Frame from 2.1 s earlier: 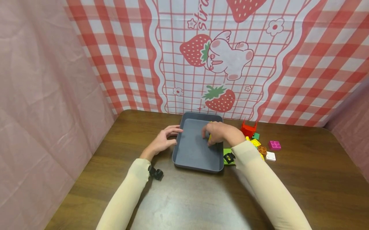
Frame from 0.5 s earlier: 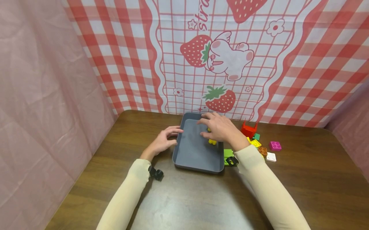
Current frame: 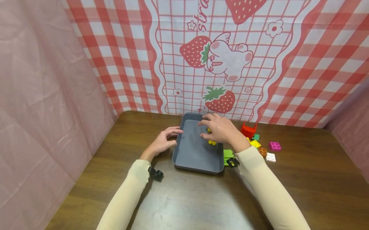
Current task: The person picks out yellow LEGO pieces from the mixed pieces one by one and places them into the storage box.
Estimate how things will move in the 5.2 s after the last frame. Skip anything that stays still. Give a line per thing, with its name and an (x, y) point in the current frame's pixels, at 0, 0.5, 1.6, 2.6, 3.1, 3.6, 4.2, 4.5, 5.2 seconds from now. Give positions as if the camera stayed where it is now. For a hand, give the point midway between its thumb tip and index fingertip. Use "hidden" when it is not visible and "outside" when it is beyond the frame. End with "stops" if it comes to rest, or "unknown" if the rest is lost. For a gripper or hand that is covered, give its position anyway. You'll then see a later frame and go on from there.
right hand: (203, 131) (209, 134) (230, 134) (249, 133) (248, 139) (247, 141) stops

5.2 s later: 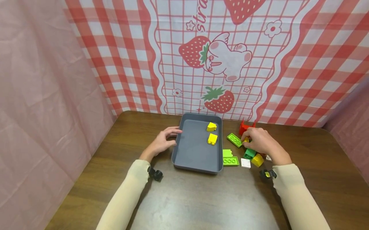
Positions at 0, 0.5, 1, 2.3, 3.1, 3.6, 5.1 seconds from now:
flat yellow LEGO tile: (247, 140) (247, 141) (247, 141) (249, 133) (248, 128) (246, 125) (229, 127)
right hand: (245, 143) (245, 143) (245, 143) (247, 135) (246, 131) (244, 127) (227, 129)

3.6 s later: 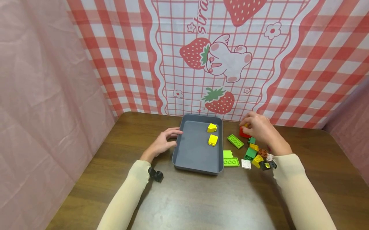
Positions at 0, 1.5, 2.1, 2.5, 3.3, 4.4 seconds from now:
flat yellow LEGO tile: (247, 126) (229, 127) (221, 127) (215, 128) (207, 126) (203, 119)
right hand: (244, 128) (227, 129) (221, 130) (215, 130) (204, 129) (201, 123)

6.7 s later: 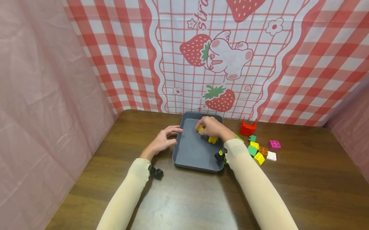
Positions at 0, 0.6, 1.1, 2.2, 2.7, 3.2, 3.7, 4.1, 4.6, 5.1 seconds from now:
right hand: (201, 131) (201, 132) (201, 132) (201, 133) (200, 130) (199, 127) (198, 128) (203, 132) (208, 137) (215, 139)

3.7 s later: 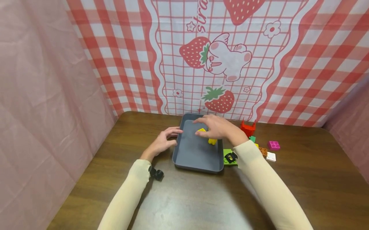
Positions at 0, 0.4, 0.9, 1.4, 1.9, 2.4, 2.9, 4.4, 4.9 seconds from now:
right hand: (198, 129) (202, 133) (208, 138) (215, 140) (225, 142) (237, 141) (250, 139) (252, 148) (250, 150)

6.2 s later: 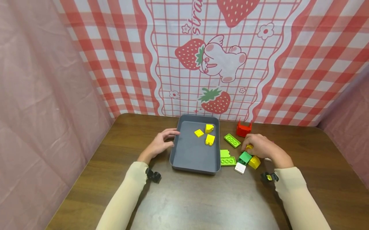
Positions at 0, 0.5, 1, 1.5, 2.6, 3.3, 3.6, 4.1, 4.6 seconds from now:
small yellow LEGO piece: (250, 147) (249, 146) (250, 143) (251, 139) (250, 132) (249, 131) (248, 131) (247, 125) (241, 129)
right hand: (247, 151) (246, 150) (247, 148) (248, 143) (247, 136) (246, 135) (245, 136) (244, 130) (238, 133)

